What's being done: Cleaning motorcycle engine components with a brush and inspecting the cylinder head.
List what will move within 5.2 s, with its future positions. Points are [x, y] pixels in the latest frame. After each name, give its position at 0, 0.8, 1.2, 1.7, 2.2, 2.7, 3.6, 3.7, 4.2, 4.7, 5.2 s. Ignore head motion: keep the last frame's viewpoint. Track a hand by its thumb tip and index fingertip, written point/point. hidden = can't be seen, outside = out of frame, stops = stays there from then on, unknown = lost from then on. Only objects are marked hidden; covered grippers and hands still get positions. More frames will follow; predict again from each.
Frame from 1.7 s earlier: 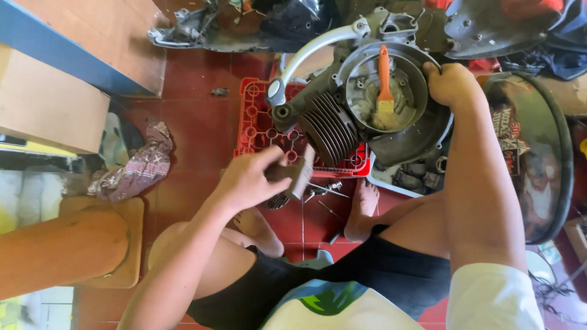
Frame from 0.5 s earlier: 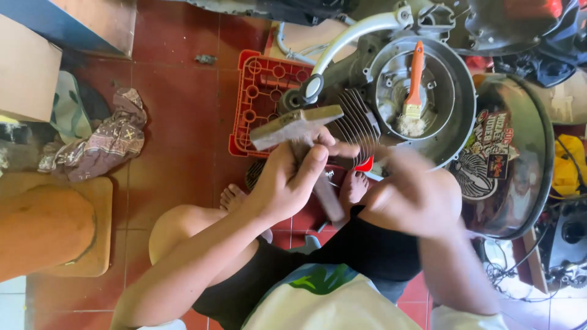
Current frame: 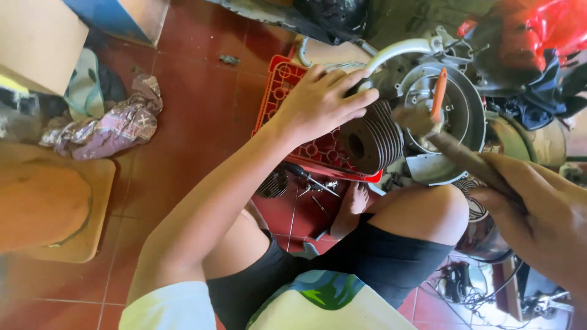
hammer with wooden handle: [459, 154] [365, 179] [364, 180] [372, 173] [361, 182] [360, 168] [354, 165] [348, 168] [355, 153] [334, 209] [362, 217]
right hand: [471, 194]/[476, 158] [408, 201]/[365, 174] [397, 205]/[363, 176] [408, 197]/[366, 173] [395, 203]/[359, 175] [383, 205]/[351, 167] [391, 183]/[351, 163] [387, 184]/[346, 166] [392, 170]/[352, 150] [373, 223]/[341, 210] [397, 238]/[374, 222]

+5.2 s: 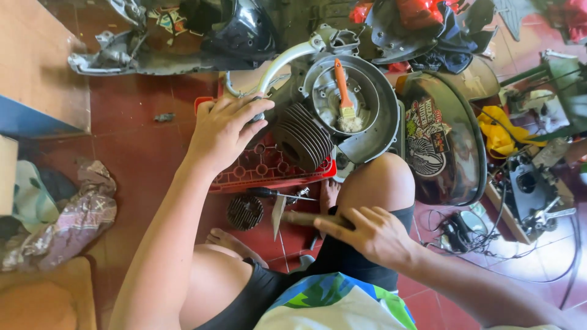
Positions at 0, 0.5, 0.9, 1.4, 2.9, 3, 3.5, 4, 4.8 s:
hammer with wooden handle: [310, 219] [305, 230] [298, 214] [295, 209] [308, 202] [307, 200] [289, 165] [280, 184] [317, 195]
left hand: [266, 123]/[271, 104] [264, 124]/[269, 100] [243, 147]/[241, 123] [268, 120]/[267, 102] [258, 119]/[262, 102] stops
right hand: [346, 225]/[322, 219] [331, 233]/[310, 227] [311, 227]/[299, 210] [304, 225]/[306, 210] [314, 222]/[336, 221] [316, 219]/[335, 218] [299, 188]/[313, 187] [290, 204]/[305, 199] [328, 217]/[347, 218]

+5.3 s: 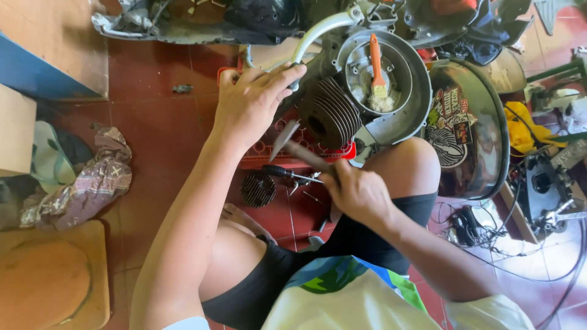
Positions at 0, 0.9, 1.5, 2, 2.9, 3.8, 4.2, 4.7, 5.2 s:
hammer with wooden handle: [310, 158] [296, 207] [296, 152] [301, 142] [308, 145] stops
round finned cylinder head: [258, 189] [258, 189] [261, 183] [260, 185] [290, 154] [332, 90] [337, 108] [328, 136] [162, 130]
left hand: [286, 85]/[301, 65] [281, 134]/[282, 133] [272, 197]/[252, 169] [272, 196]/[248, 170] [290, 198]/[287, 118] [343, 121]/[290, 58] [344, 142]/[293, 91] [336, 167]/[293, 97] [135, 197]/[141, 193]
right hand: [323, 177]/[339, 173] [310, 220]/[316, 207] [296, 177]/[303, 174] [300, 159]/[306, 143] [313, 200]/[306, 144] [389, 83]/[362, 57] [386, 97]/[365, 66] [402, 109]/[354, 83] [289, 211]/[291, 211]

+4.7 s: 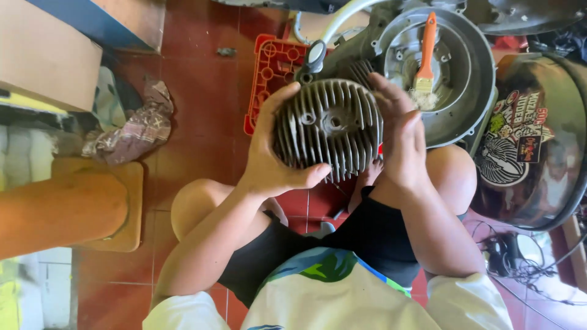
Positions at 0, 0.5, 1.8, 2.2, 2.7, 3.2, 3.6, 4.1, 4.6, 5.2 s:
round finned cylinder head: [328, 130] [168, 96] [164, 89] [165, 87] [216, 89] [218, 89] [227, 91] [223, 97] [245, 104] [223, 99]
long black-handled screwdriver: [307, 151] [307, 151] [272, 176] [361, 156] [366, 157] [363, 161] [375, 141] [340, 133] [327, 127] [323, 113]
left hand: [327, 167]/[292, 82] [130, 159]/[142, 155] [196, 114]/[124, 52] [195, 109]/[134, 59] [233, 111]/[185, 61] [238, 111]/[192, 64] [252, 111]/[204, 67] [257, 121]/[201, 71] [273, 129]/[229, 77] [258, 125]/[202, 82]
right hand: [419, 114]/[374, 73] [297, 194]/[299, 195] [279, 191]/[281, 182] [368, 178]/[381, 165] [369, 177]/[384, 168] [362, 181]/[373, 167] [368, 148]/[377, 136] [337, 147]/[336, 123] [316, 132]/[319, 114] [344, 150]/[347, 118]

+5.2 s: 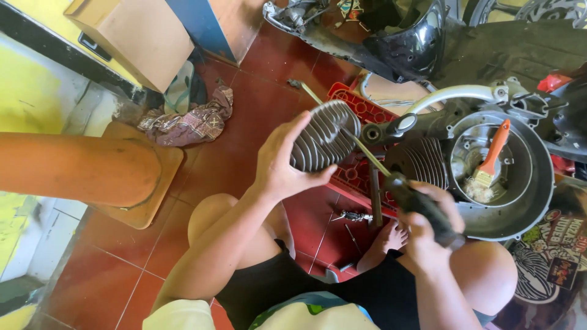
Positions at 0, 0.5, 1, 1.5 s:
round finned cylinder head: [324, 137] [336, 145] [330, 142] [337, 147]
long black-handled screwdriver: [387, 174] [371, 159] [395, 195] [411, 216]
left hand: [334, 166]/[308, 116] [345, 176]/[327, 124] [336, 165]/[323, 108] [338, 165]/[329, 115]
right hand: [407, 216]/[413, 187] [381, 199]/[392, 169] [407, 238]/[418, 202] [434, 264]/[439, 227]

